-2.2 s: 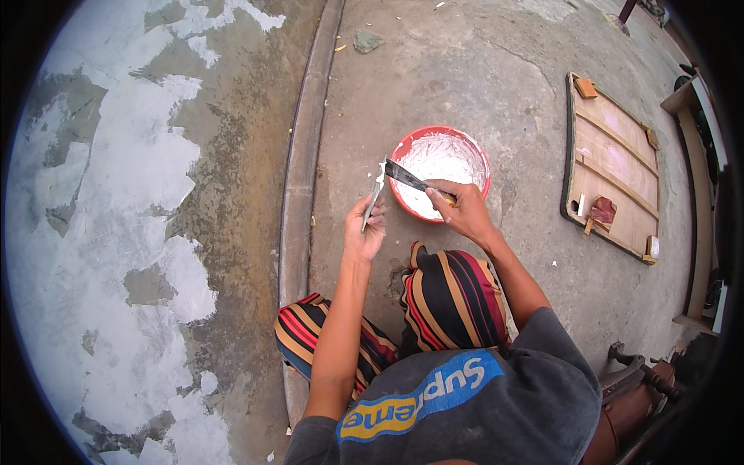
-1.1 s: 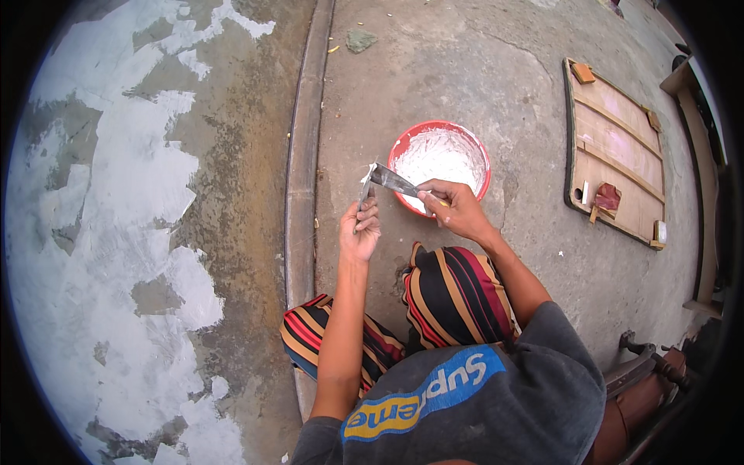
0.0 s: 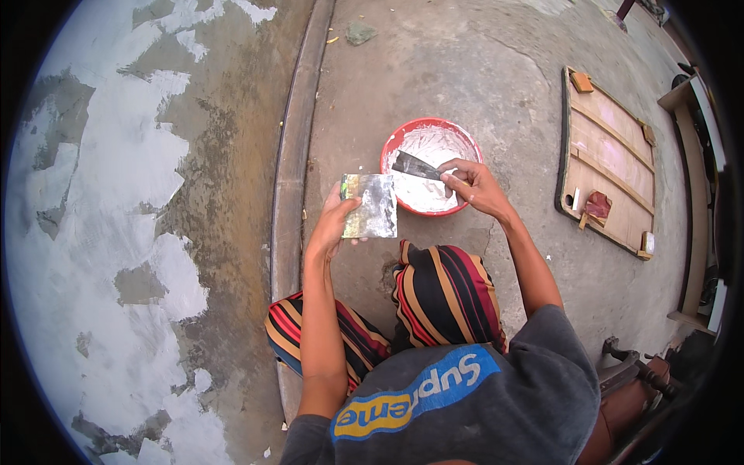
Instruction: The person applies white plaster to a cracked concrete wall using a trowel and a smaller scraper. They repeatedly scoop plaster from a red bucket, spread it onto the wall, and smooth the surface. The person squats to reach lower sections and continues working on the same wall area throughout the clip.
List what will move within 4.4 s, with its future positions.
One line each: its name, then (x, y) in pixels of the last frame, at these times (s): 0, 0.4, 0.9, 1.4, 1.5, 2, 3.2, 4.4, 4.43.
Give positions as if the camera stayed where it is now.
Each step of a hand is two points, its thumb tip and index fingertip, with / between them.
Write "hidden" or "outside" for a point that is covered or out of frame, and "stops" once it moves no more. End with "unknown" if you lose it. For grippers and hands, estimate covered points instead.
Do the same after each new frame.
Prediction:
rectangular metal plastering blade: (370, 206) (370, 209) (368, 206) (369, 207) (368, 209) (370, 211) (345, 191) (390, 191) (391, 191)
yellow-handled putty knife: (431, 173) (426, 180) (422, 206) (422, 196) (421, 197) (426, 191) (421, 204) (451, 215) (455, 210)
left hand: (359, 197)/(358, 181) (359, 201)/(359, 185) (356, 201)/(359, 194) (356, 202)/(359, 194) (356, 202)/(359, 194) (359, 204)/(362, 193) (336, 192)/(343, 193) (383, 188)/(391, 189) (382, 188)/(390, 188)
right hand: (445, 176)/(439, 174) (437, 184)/(433, 182) (434, 206)/(430, 208) (431, 193)/(429, 200) (429, 197)/(427, 204) (433, 190)/(432, 199) (435, 199)/(427, 204) (470, 224)/(459, 209) (472, 225)/(461, 210)

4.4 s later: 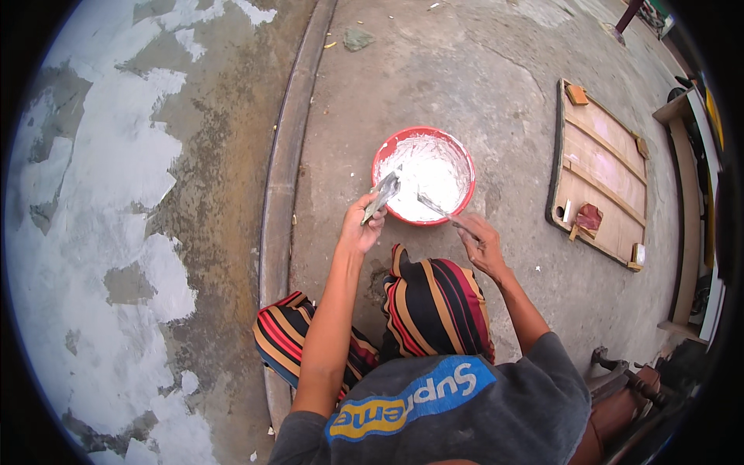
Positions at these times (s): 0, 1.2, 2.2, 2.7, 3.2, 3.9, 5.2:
rectangular metal plastering blade: (381, 195) (361, 181) (368, 182) (373, 182) (381, 186) (389, 185) (373, 181)
yellow-handled putty knife: (445, 216) (427, 208) (443, 205) (434, 203) (438, 198) (437, 187) (418, 186)
left hand: (373, 192)/(381, 193) (363, 189)/(326, 197) (368, 192)/(331, 198) (375, 193)/(346, 190) (380, 195)/(353, 192) (387, 193)/(369, 178) (369, 189)/(353, 176)
right hand: (461, 232)/(451, 216) (441, 218)/(431, 209) (457, 215)/(449, 206) (449, 210)/(440, 203) (453, 208)/(443, 201) (453, 195)/(441, 186) (433, 190)/(423, 185)

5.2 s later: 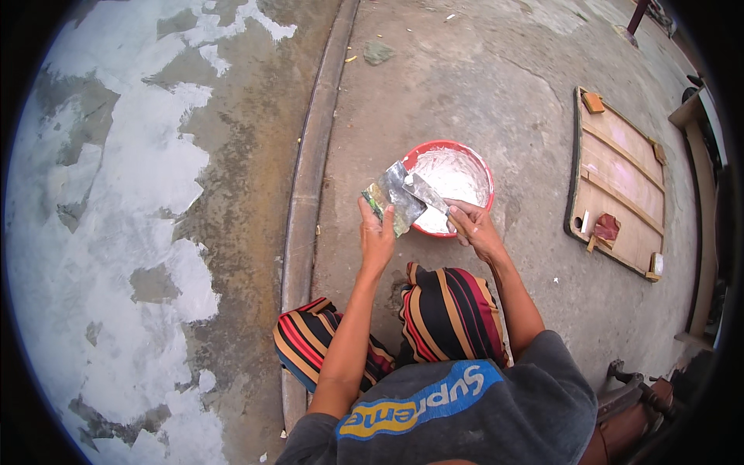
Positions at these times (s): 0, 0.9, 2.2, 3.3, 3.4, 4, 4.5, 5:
rectangular metal plastering blade: (394, 198) (396, 205) (353, 209) (353, 188) (361, 188) (302, 208) (265, 222) (267, 212)
yellow-handled putty knife: (437, 202) (447, 190) (376, 93) (102, 146) (109, 140) (130, 113) (281, 206) (343, 170)
left hand: (389, 205)/(375, 192) (384, 206)/(372, 191) (336, 216)/(338, 216) (347, 218)/(356, 203) (354, 224)/(362, 208) (289, 221)/(288, 206) (252, 229)/(259, 226) (250, 218)/(249, 206)
right hand: (451, 207)/(442, 202) (461, 199)/(452, 190) (399, 101)/(380, 96) (115, 176)/(112, 145) (123, 174)/(120, 142) (127, 120)/(135, 97) (309, 220)/(277, 206) (357, 182)/(345, 164)

